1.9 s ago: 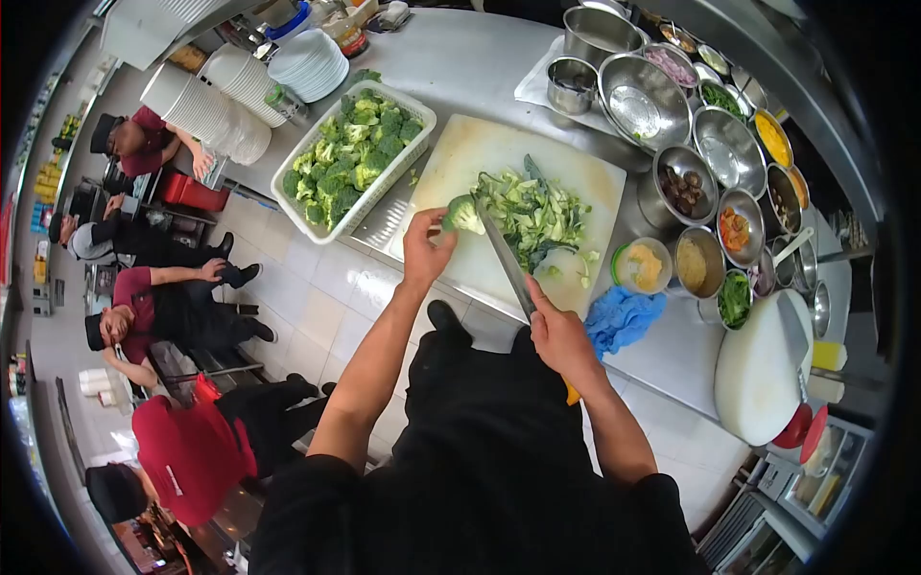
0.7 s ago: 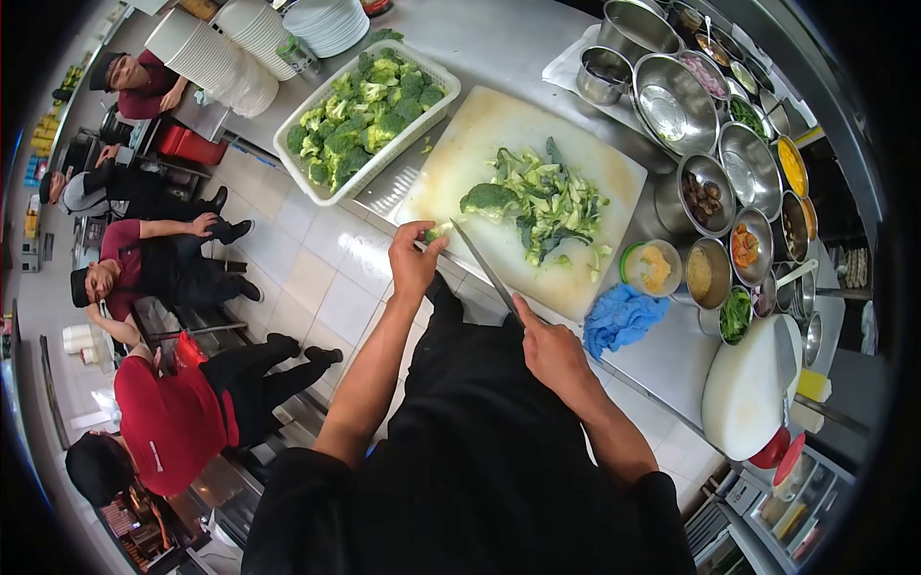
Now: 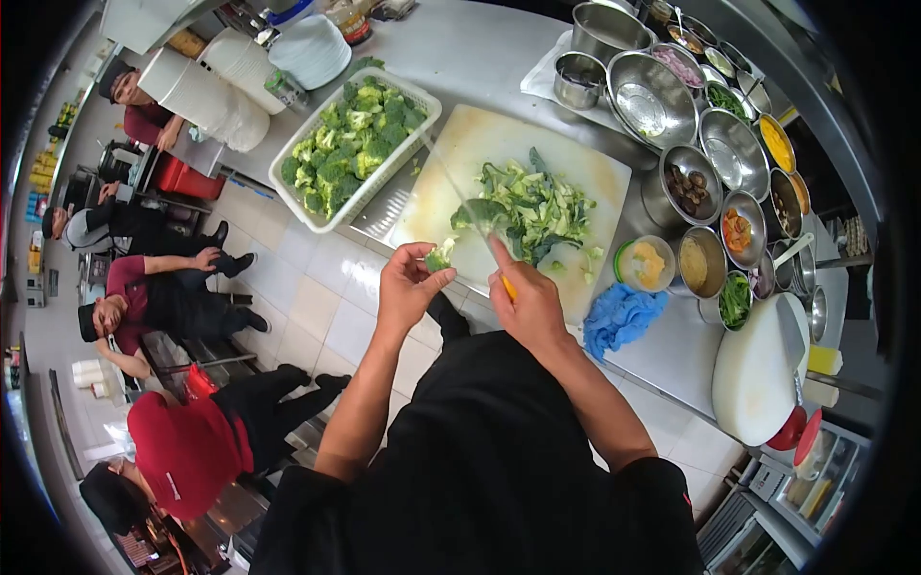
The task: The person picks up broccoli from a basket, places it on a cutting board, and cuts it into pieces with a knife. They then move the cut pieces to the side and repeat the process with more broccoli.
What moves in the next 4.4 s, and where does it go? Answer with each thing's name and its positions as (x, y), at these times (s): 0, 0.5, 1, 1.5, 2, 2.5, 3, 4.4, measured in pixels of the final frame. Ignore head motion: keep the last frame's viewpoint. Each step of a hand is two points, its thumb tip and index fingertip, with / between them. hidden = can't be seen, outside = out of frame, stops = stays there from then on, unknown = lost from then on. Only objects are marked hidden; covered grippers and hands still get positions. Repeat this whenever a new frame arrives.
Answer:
chef's knife with orange handle: (472, 216) (466, 196) (440, 186) (494, 230) (484, 275) (496, 268) (485, 255) (510, 292)
broccoli chunk: (479, 216) (479, 216) (479, 216) (479, 216) (463, 187) (471, 178) (470, 178) (446, 189)
left hand: (451, 270)/(436, 246) (451, 279)/(437, 255) (447, 286)/(436, 260) (318, 166)/(296, 141) (452, 191)/(448, 168) (469, 175)/(479, 154) (466, 183)/(471, 174) (459, 260)/(443, 237)
right hand: (494, 278)/(496, 231) (475, 231)/(477, 188) (461, 242)/(455, 207) (510, 265)/(518, 269) (510, 308)/(502, 275) (515, 307)/(511, 269) (501, 304)/(497, 261) (539, 338)/(531, 297)

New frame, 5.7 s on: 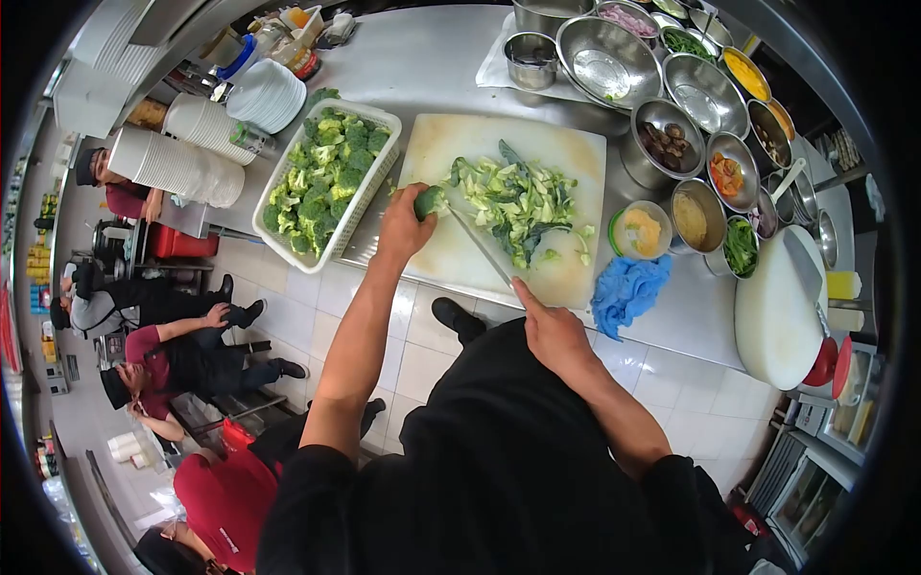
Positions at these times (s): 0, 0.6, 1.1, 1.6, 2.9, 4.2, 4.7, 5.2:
chef's knife with orange handle: (499, 269) (483, 260) (508, 274) (501, 265) (502, 291) (507, 273) (516, 253) (489, 270)
small broccoli floret: hidden hidden (421, 192) (406, 218) (423, 250) hidden hidden hidden
left hand: (429, 212)/(424, 186) (436, 195)/(438, 178) (431, 194)/(425, 180) (409, 200)/(409, 199) (430, 253)/(424, 239) (433, 197)/(428, 199) (420, 212)/(411, 203) (427, 224)/(418, 197)
right hand: (531, 316)/(518, 277) (510, 315)/(492, 268) (526, 290)/(513, 255) (526, 304)/(514, 263) (546, 340)/(525, 298) (539, 327)/(529, 280) (545, 312)/(541, 263) (526, 319)/(512, 279)

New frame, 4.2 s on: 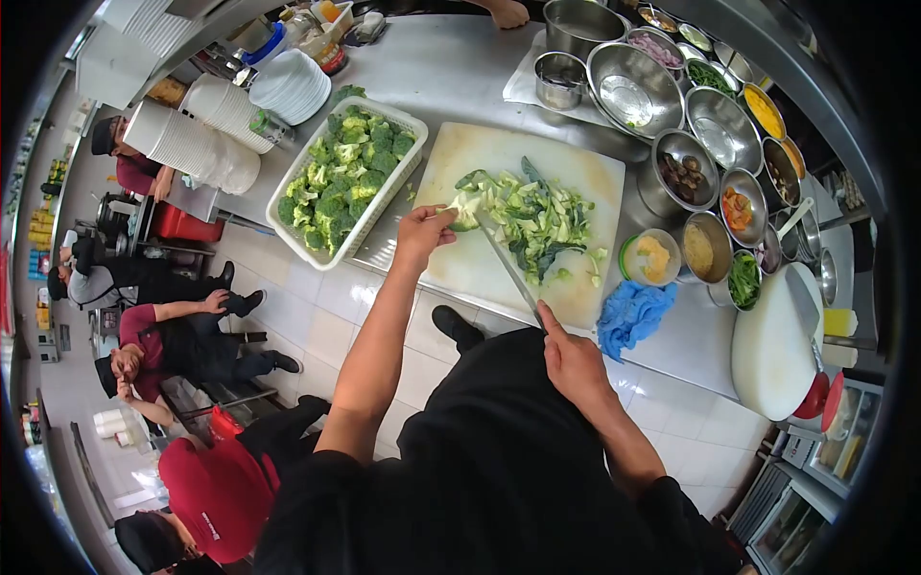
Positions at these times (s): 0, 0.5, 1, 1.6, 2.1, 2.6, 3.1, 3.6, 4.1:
chef's knife with orange handle: (522, 289) (534, 270) (505, 285) (490, 273) (497, 290) (487, 288) (480, 279) (475, 271) (513, 309)
broccoli chunk: (463, 211) (442, 213) (442, 219) (450, 217) (432, 229) (432, 226) (428, 224) (432, 223) (419, 255)
left hand: (454, 207)/(448, 208) (440, 220)/(432, 211) (446, 233)/(440, 205) (447, 229)/(445, 195) (431, 236)/(427, 214) (432, 235)/(429, 211) (431, 235)/(427, 209) (433, 234)/(429, 209) (422, 268)/(409, 256)
right hand: (548, 344)/(544, 297) (556, 330)/(557, 283) (536, 335)/(526, 295) (516, 311)/(504, 272) (530, 333)/(516, 292) (523, 332)/(507, 289) (520, 333)/(501, 287) (506, 315)/(486, 272) (544, 337)/(527, 302)

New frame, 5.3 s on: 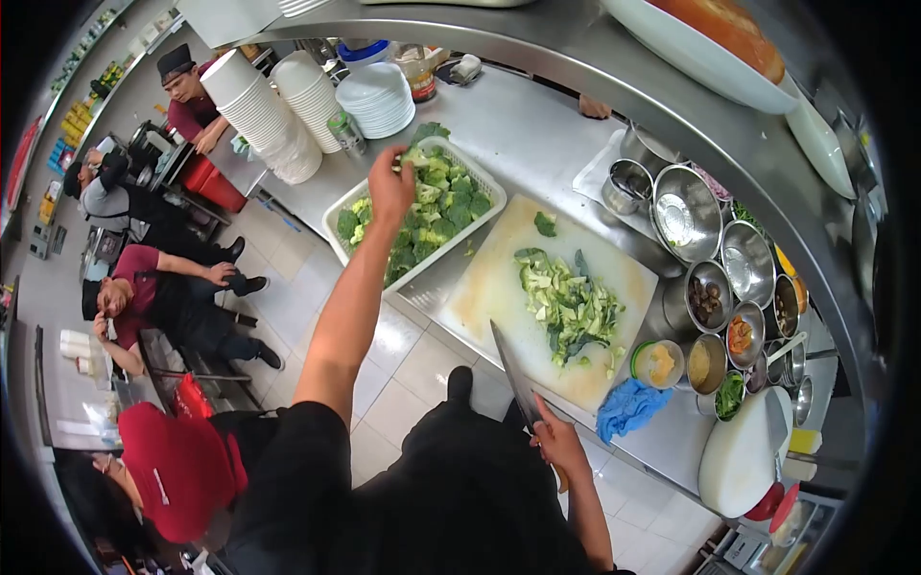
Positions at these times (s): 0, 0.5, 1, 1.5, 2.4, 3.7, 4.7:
chef's knife with orange handle: (522, 391) (501, 379) (532, 360) (527, 356) (522, 356) (514, 369) (537, 370)
small broccoli floret: (545, 224) (545, 224) (486, 291) (473, 299) (477, 315) hidden hidden
left hand: (408, 160)/(405, 145) (535, 207)/(526, 190) (486, 300)/(483, 274) (476, 309)/(469, 286) (477, 326)/(473, 299) (523, 291)/(521, 263) (489, 320)/(481, 297)
right hand: (538, 424)/(537, 396) (507, 415)/(517, 386) (531, 408)/(541, 379) (541, 397)/(537, 368) (542, 394)/(540, 364) (532, 399)/(531, 372) (552, 411)/(553, 379)

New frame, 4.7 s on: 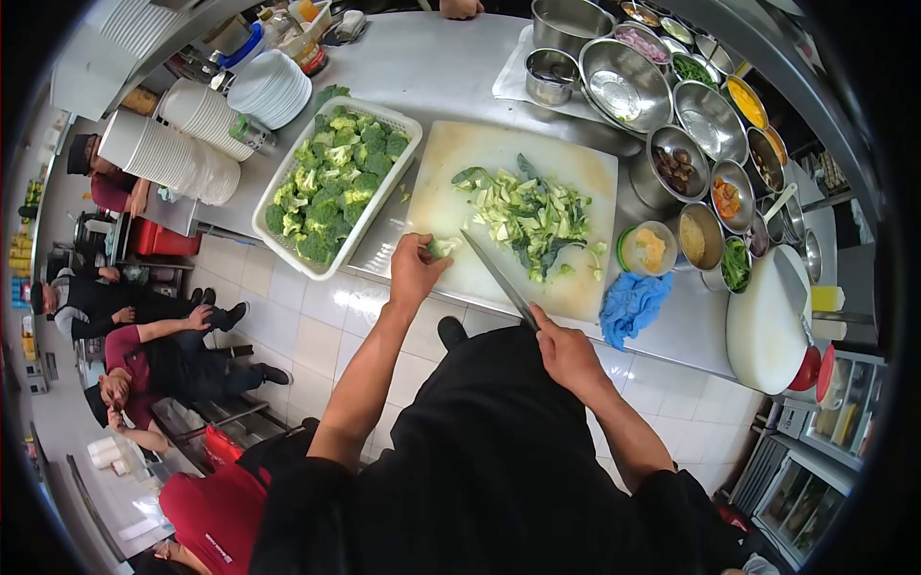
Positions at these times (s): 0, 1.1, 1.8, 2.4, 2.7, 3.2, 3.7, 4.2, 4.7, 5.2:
chef's knife with orange handle: (512, 295) (503, 294) (496, 290) (475, 257) (508, 239) (512, 243) (523, 254) (518, 255) (516, 260) (529, 273)
large broccoli head: (332, 93) (332, 93) (332, 93) (335, 92) (334, 93) (403, 103) (459, 182) (462, 199) (475, 197) (451, 204)
small broccoli floret: (440, 247) (419, 242) hidden hidden hidden hidden hidden hidden hidden hidden
left hand: (447, 259)/(430, 238) (437, 244)/(416, 232) (294, 191)/(279, 184) (346, 83)/(317, 83) (347, 95)/(330, 91) (378, 102)/(390, 67) (460, 170)/(467, 149) (477, 178)/(480, 158) (494, 175)/(495, 171) (425, 157)/(426, 166)
right hand: (545, 334)/(534, 299) (541, 342)/(527, 304) (530, 334)/(519, 300) (500, 296)/(494, 267) (526, 282)/(524, 254) (529, 281)/(528, 245) (545, 321)/(543, 270) (538, 323)/(532, 272) (535, 316)/(530, 272) (547, 329)/(547, 280)

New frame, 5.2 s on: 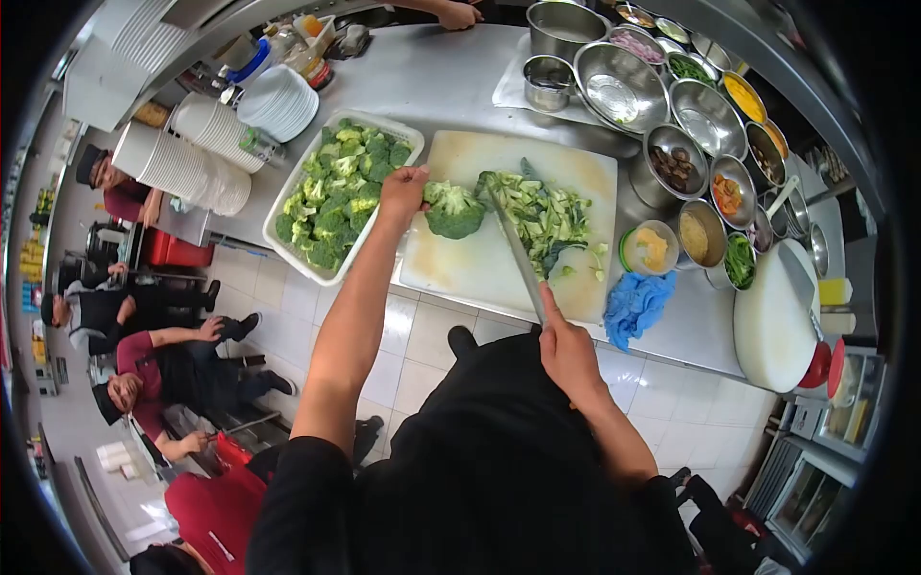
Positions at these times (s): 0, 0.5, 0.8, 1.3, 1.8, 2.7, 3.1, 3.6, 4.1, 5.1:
chef's knife with orange handle: (528, 273) (496, 271) (531, 249) (500, 310) (498, 297) (484, 291) (488, 301) (492, 300) (508, 296) (511, 280)
large broccoli head: (453, 210) (457, 218) (475, 198) (468, 238) (465, 219) (465, 219) (465, 219) (465, 219) (450, 195) (450, 211)
left hand: (426, 165)/(428, 174) (422, 202)/(422, 199) (420, 211)/(421, 204) (441, 255)/(433, 241) (428, 243)/(421, 256) (432, 251)/(420, 260) (431, 266)/(419, 264) (354, 217)/(341, 200) (436, 202)/(430, 175) (444, 231)/(435, 222)
right hand: (547, 329)/(546, 279) (533, 328)/(519, 281) (557, 307)/(552, 258) (537, 360)/(520, 321) (534, 345)/(518, 305) (525, 338)/(504, 301) (525, 334)/(506, 299) (532, 332)/(512, 297) (540, 327)/(525, 294) (553, 328)/(534, 287)

